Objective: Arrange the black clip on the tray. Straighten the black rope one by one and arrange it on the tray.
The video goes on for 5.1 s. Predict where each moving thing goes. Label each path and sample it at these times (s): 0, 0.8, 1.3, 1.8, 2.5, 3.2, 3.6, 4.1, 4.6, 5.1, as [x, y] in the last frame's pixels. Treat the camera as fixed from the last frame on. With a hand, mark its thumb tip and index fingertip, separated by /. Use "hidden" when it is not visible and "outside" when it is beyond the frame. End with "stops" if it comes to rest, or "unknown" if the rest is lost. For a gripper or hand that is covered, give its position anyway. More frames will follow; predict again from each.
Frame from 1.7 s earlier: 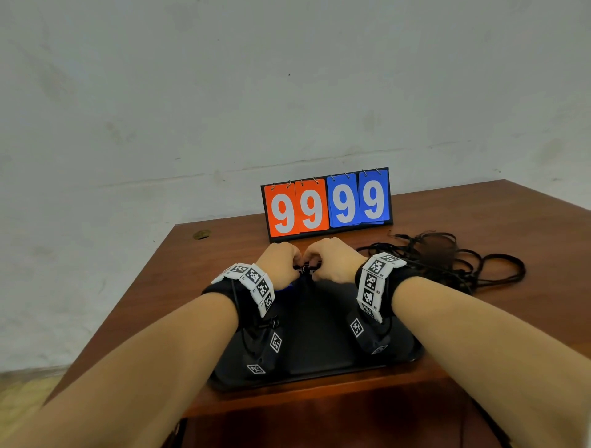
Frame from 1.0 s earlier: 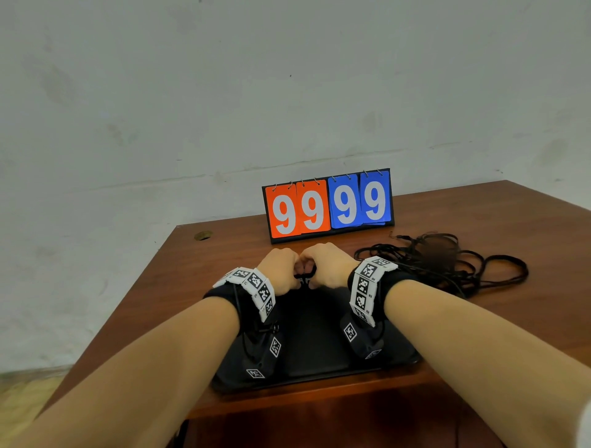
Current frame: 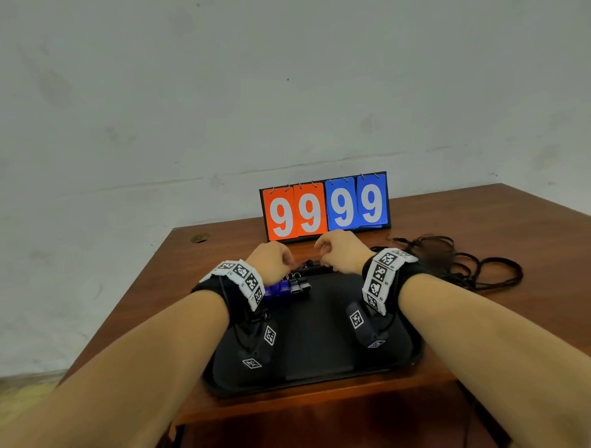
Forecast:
black binder clip: [312, 265] [305, 270] [309, 259] [317, 267] [313, 278] [313, 282] [312, 284] [315, 286] stops
black rope: hidden hidden hidden hidden hidden hidden hidden hidden [462, 298] [444, 305]
left hand: [288, 266]/[293, 261] [283, 262]/[289, 260] [288, 273]/[292, 264] [297, 289]/[297, 275] [296, 292]/[295, 276] [265, 296]/[269, 279] [269, 289]/[269, 274] [345, 274]/[345, 261] [433, 306]/[432, 298] [441, 313]/[441, 308]
right hand: [325, 257]/[316, 245] [313, 264]/[299, 266] [318, 258]/[306, 251] [320, 270]/[318, 259] [316, 283]/[316, 270] [311, 292]/[303, 274] [310, 293]/[305, 271] [394, 266]/[386, 249] [498, 309]/[481, 292] [451, 325]/[441, 313]

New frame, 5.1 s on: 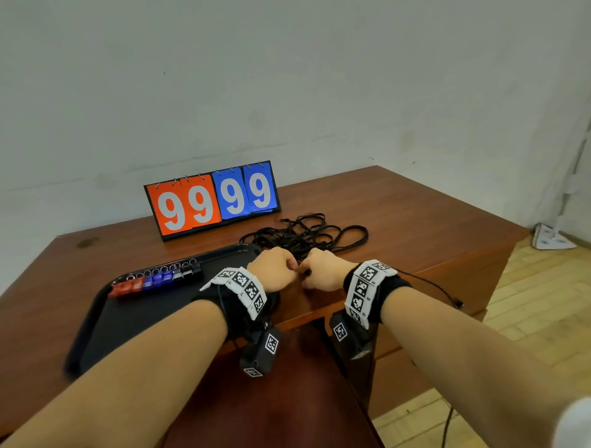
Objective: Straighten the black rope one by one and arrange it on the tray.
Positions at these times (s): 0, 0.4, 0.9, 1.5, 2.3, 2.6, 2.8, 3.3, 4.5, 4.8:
black rope: [300, 268] [303, 262] [301, 194] [301, 179] [270, 207] [253, 210] [240, 225] [248, 220] [160, 263] [141, 310]
left hand: [296, 274]/[298, 271] [298, 267]/[300, 256] [307, 202]/[307, 209] [276, 210]/[280, 220] [252, 179]/[264, 189] [233, 179]/[245, 190] [224, 191]/[233, 203] [231, 198]/[241, 207] [107, 265]/[124, 277] [98, 277]/[126, 270]
right hand: [304, 283]/[302, 275] [318, 266]/[310, 265] [309, 181]/[301, 175] [347, 156]/[342, 143] [309, 233]/[291, 217] [281, 231]/[277, 236] [306, 225]/[301, 233] [274, 211]/[272, 196] [204, 258]/[206, 236] [140, 258]/[139, 241]

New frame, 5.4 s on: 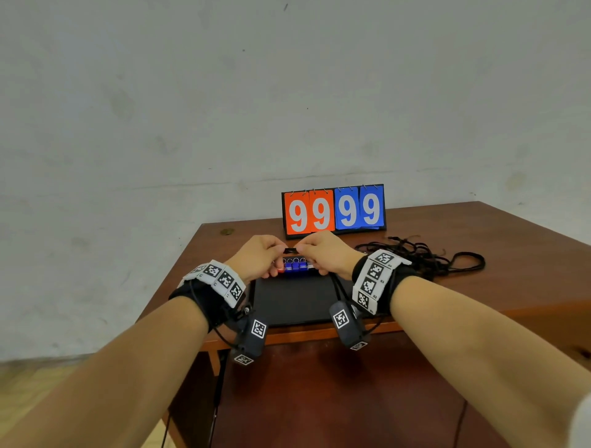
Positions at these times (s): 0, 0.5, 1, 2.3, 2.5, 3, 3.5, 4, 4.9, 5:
black rope: [290, 250] [292, 253] [293, 251] [317, 292] [316, 292] [257, 295] stops
black rope: hidden hidden hidden hidden hidden hidden hidden [443, 259] [439, 245] [446, 239]
left hand: [282, 244]/[289, 249] [269, 244]/[274, 248] [232, 246]/[236, 255] [238, 282]/[240, 287] [239, 280]/[239, 286] [251, 266]/[259, 263] [350, 259]/[357, 258] [419, 258]/[428, 257] [408, 253]/[421, 248] [411, 252]/[422, 246]
right hand: [297, 245]/[295, 257] [315, 249]/[312, 253] [354, 243]/[349, 244] [402, 279]/[395, 274] [398, 279]/[393, 274] [405, 268]/[400, 265] [462, 271]/[454, 264] [457, 272]/[447, 262] [456, 238]/[449, 237] [459, 230]/[453, 227]

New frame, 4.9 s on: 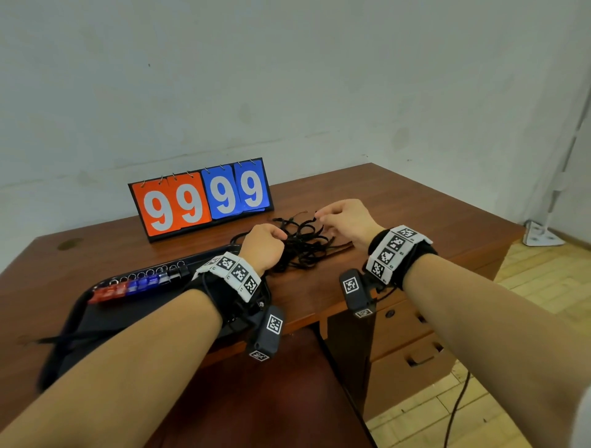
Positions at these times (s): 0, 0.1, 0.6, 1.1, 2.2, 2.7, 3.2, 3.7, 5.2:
black rope: [307, 229] [311, 222] [322, 223] [324, 207] [305, 252] [294, 243] [286, 248] [270, 271] [99, 282]
left hand: [274, 244]/[288, 236] [278, 242]/[290, 232] [319, 224]/[314, 203] [305, 227]/[311, 236] [302, 236]/[305, 246] [280, 238]/[294, 239] [273, 252]/[275, 244] [236, 246]/[237, 247] outside
right hand: [323, 218]/[316, 218] [324, 210]/[317, 207] [313, 197]/[303, 191] [344, 192]/[335, 184] [301, 218]/[296, 235] [304, 227]/[295, 235] [294, 230]/[287, 238] [248, 248]/[240, 240] [199, 262]/[193, 261]

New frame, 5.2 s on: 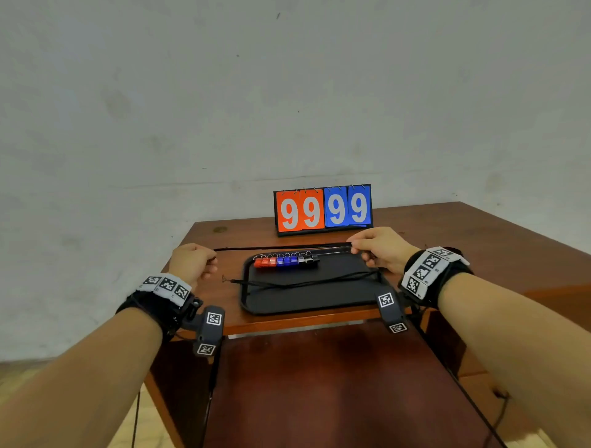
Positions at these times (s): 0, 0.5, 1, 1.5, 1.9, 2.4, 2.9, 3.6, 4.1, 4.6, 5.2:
black rope: [283, 247] [301, 261] [308, 273] [309, 279] [308, 280] [307, 271] stops
black rope: hidden [443, 252] [443, 252] [443, 252] [443, 252] [443, 252] [443, 252] [443, 252] [436, 253] [464, 243] [465, 238]
left hand: [212, 255]/[212, 256] [223, 266]/[226, 267] [231, 275]/[236, 277] [234, 280]/[240, 283] [236, 283]/[239, 284] [252, 267]/[257, 268] [349, 254]/[355, 256] [409, 249]/[414, 250] [408, 249]/[415, 249] [410, 238]/[420, 238] [428, 244]/[433, 234]
right hand: [354, 243]/[348, 243] [375, 260]/[373, 261] [381, 267]/[378, 269] [376, 271]/[377, 270] [377, 270]/[377, 270] [393, 263]/[389, 264] [442, 263]/[438, 262] [442, 261]/[427, 253] [437, 265]/[434, 262] [444, 238]/[444, 240] [448, 229]/[444, 227]

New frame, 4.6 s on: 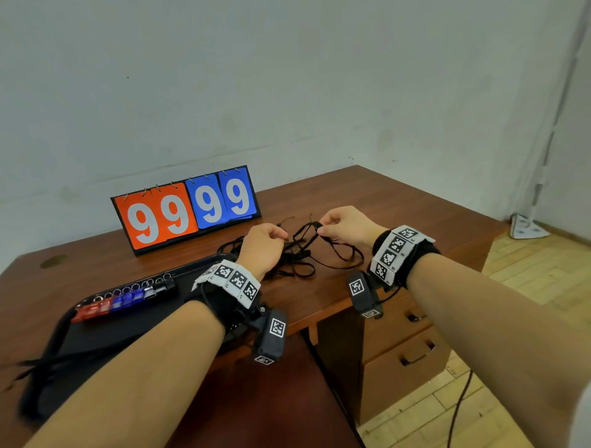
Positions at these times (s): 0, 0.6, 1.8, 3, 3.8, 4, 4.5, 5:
black rope: [325, 244] [320, 241] [313, 241] [270, 204] [225, 219] [221, 225] [161, 248] [75, 320]
left hand: [280, 237]/[291, 234] [299, 240]/[306, 226] [295, 226]/[296, 231] [235, 187]/[239, 190] [151, 208]/[157, 210] [131, 214]/[138, 213] [63, 247]/[68, 246] outside
right hand: [318, 229]/[320, 230] [314, 222]/[309, 220] [316, 219]/[315, 219] [286, 214]/[280, 216] [304, 224]/[299, 225] [309, 225]/[304, 227] [286, 231]/[282, 236] [227, 258]/[227, 261]

